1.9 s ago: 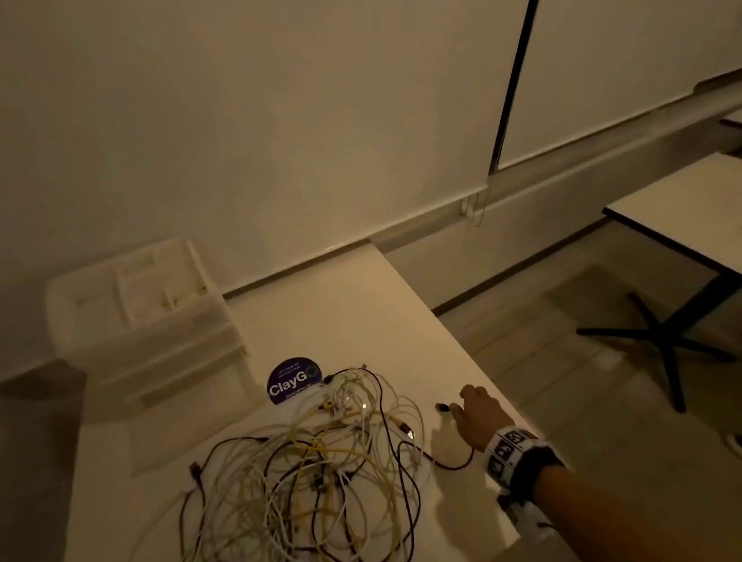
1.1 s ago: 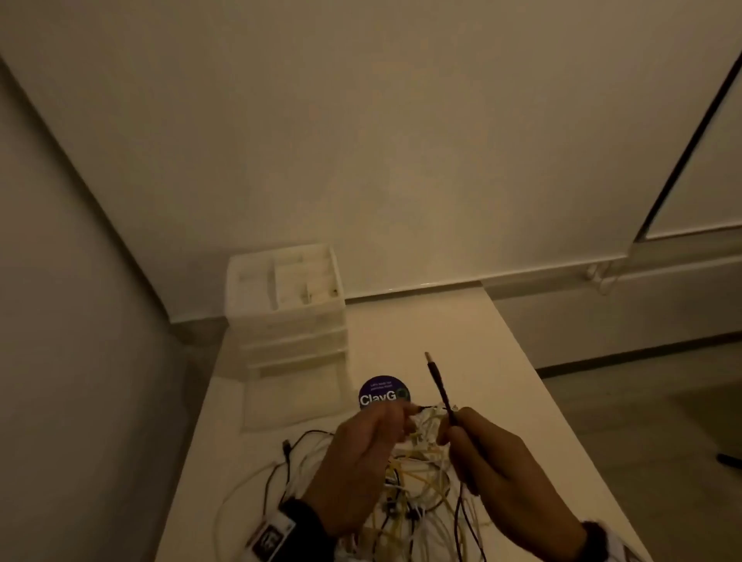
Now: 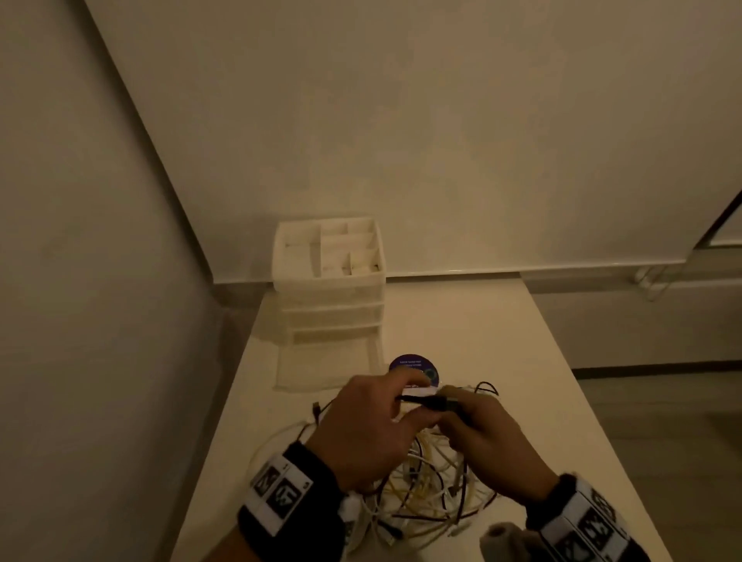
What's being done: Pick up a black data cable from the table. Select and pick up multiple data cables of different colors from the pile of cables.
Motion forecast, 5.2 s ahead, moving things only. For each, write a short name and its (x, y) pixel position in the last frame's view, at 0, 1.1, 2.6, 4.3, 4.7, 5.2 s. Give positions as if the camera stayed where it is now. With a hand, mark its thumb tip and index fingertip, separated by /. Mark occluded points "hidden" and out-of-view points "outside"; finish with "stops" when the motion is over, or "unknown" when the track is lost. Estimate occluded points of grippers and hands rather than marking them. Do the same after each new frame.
thick black USB cable: (420, 401) (384, 330) (388, 307) hidden outside outside
thin black USB cable: hidden hidden hidden (329, 512) outside (347, 497)
left hand: (437, 410)/(437, 391) (424, 358)/(446, 340) (431, 358)/(456, 335) unknown
right hand: (428, 401)/(417, 419) (451, 378)/(441, 396) (459, 374)/(445, 396) unknown

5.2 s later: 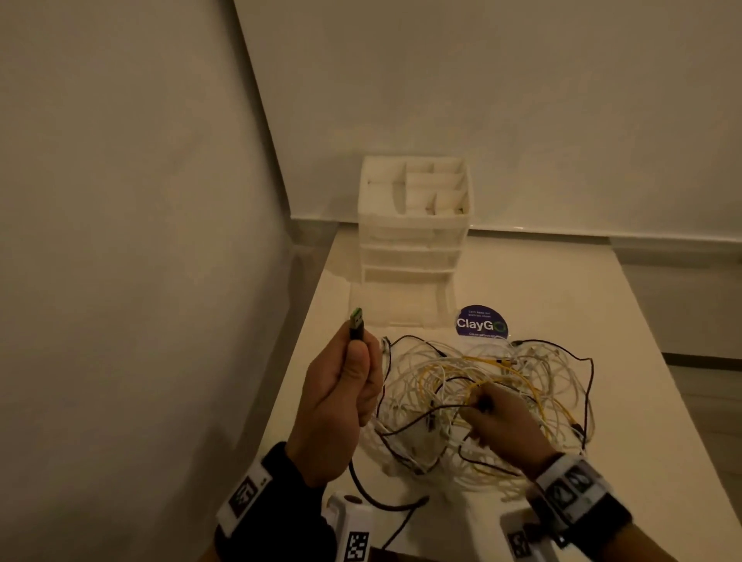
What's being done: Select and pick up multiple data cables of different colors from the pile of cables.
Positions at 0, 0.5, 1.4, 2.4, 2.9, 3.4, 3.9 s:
thick black USB cable: (357, 484) (453, 281) (428, 339) (498, 285) (422, 367) (462, 371) (441, 343)
thin black USB cable: (423, 416) (478, 367) (433, 332) (489, 374) (464, 299) (440, 239) (499, 265)
left hand: (361, 338)/(370, 375) (458, 290)/(472, 306) (392, 193)/(419, 229) (490, 279)/(497, 279) (431, 257)/(436, 217) (489, 272)/(506, 267) (446, 224)/(457, 219)
right hand: (464, 408)/(472, 412) (516, 276)/(499, 292) (467, 357)/(464, 383) (529, 313)/(525, 316) (493, 346)/(498, 375) (523, 291)/(526, 310) (536, 321)/(536, 330)

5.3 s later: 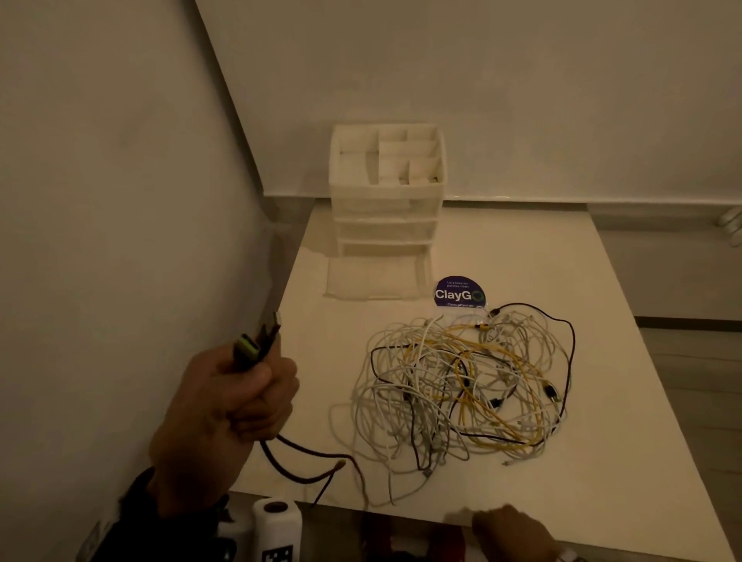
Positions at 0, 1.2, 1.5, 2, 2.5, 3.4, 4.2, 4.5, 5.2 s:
thick black USB cable: hidden (317, 453) (320, 434) (327, 396) (397, 243) (376, 293) (444, 237) (355, 298) (463, 224)
thin black USB cable: hidden (348, 445) (349, 428) (347, 400) (411, 348) (403, 308) (439, 218) (367, 299) (451, 200)
beige braided USB cable: hidden (419, 404) (431, 394) (433, 281) (450, 272) (462, 251) (525, 203) (466, 199) (541, 192)

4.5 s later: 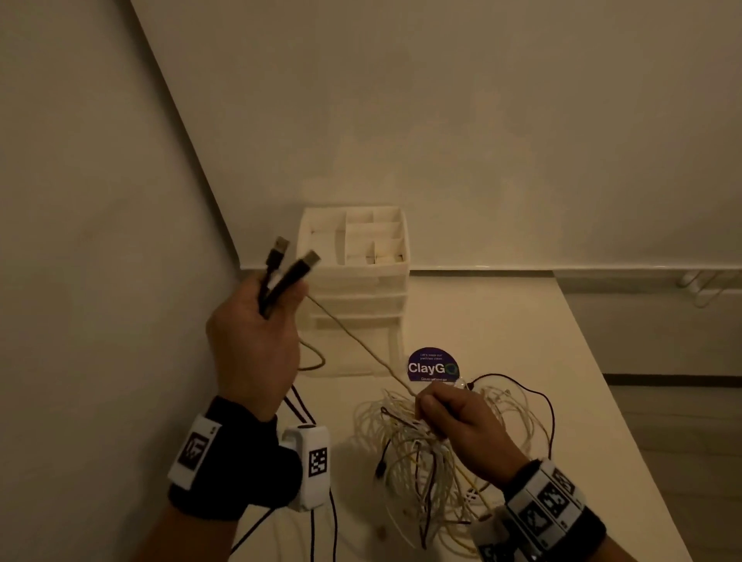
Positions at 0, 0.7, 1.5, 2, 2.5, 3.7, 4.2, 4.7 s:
thick black USB cable: (292, 408) (400, 327) (415, 365) (334, 405) (414, 362) (341, 359) hidden hidden
thin black USB cable: (305, 408) (388, 305) (411, 339) (354, 396) (407, 334) (323, 325) hidden hidden
beige braided USB cable: (362, 344) (425, 343) (437, 386) (385, 322) (409, 346) (335, 383) hidden hidden
left hand: (294, 278)/(292, 291) (390, 319)/(407, 305) (421, 347)/(425, 340) (337, 269)/(350, 293) (421, 356)/(433, 349) (346, 343)/(348, 322) unknown
right hand: (423, 394)/(421, 421) (435, 354)/(427, 383) (433, 343)/(424, 369) (422, 391)/(421, 418) (437, 350)/(441, 381) (419, 400)/(416, 423) unknown

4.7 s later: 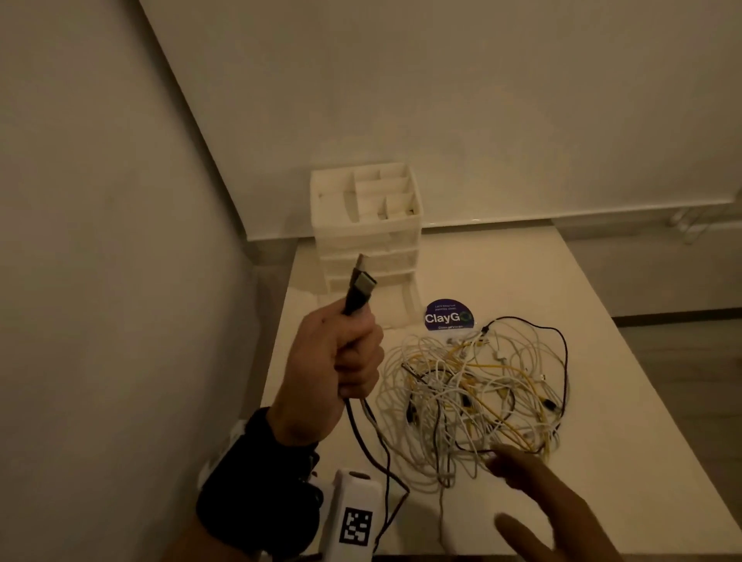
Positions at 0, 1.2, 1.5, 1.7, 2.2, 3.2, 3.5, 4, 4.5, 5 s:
thick black USB cable: hidden (526, 423) (542, 394) (508, 370) (488, 349) (477, 337) (464, 356) (415, 299) (471, 273) (430, 317)
thin black USB cable: hidden (543, 436) (559, 406) (522, 379) (495, 352) (482, 339) (468, 361) (423, 321) (474, 267) (422, 323)
beige braided USB cable: hidden (520, 405) (539, 383) (509, 363) (486, 338) (460, 236) (469, 248) (436, 334) (482, 280) (421, 201)
white USB cable: hidden hidden (531, 374) (520, 372) (541, 307) (473, 254) (462, 248) (439, 312) (488, 281) (458, 274)

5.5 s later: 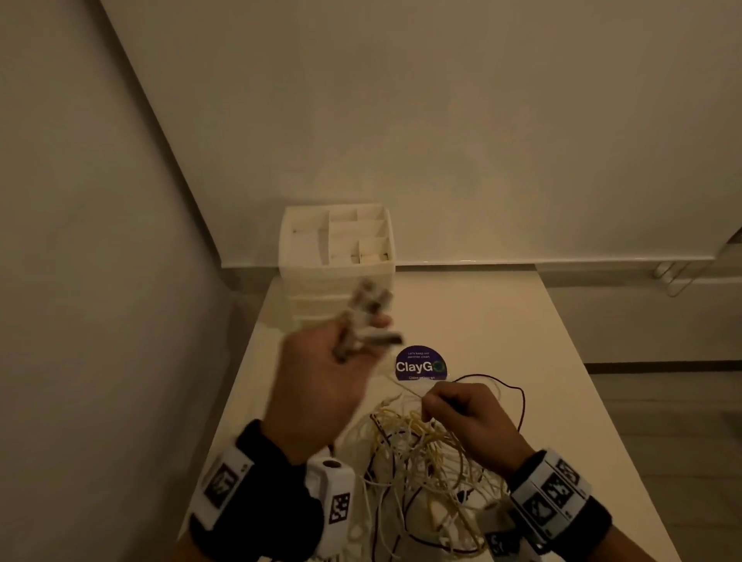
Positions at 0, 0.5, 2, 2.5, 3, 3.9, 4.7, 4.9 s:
thick black USB cable: (365, 319) (407, 307) (393, 377) outside outside (276, 532) (243, 534) (252, 521)
thin black USB cable: (373, 307) (413, 303) (396, 369) outside outside (283, 555) (251, 557) (255, 545)
beige braided USB cable: (377, 337) (418, 333) (386, 405) outside outside (287, 552) (249, 543) (255, 523)
white USB cable: (403, 387) (433, 357) (430, 421) outside outside outside outside (264, 555)
white data cable: hidden hidden hidden (348, 422) (348, 422) (348, 422) (359, 416) (363, 416)
left hand: (389, 338)/(391, 329) (403, 325)/(414, 356) (396, 384)/(402, 422) (177, 424)/(164, 439) (191, 459)/(165, 478) (259, 446)/(239, 473) (234, 413)/(231, 441) (241, 397)/(239, 426)
right hand: (424, 398)/(425, 425) (430, 375)/(430, 405) (452, 443)/(427, 455) unknown

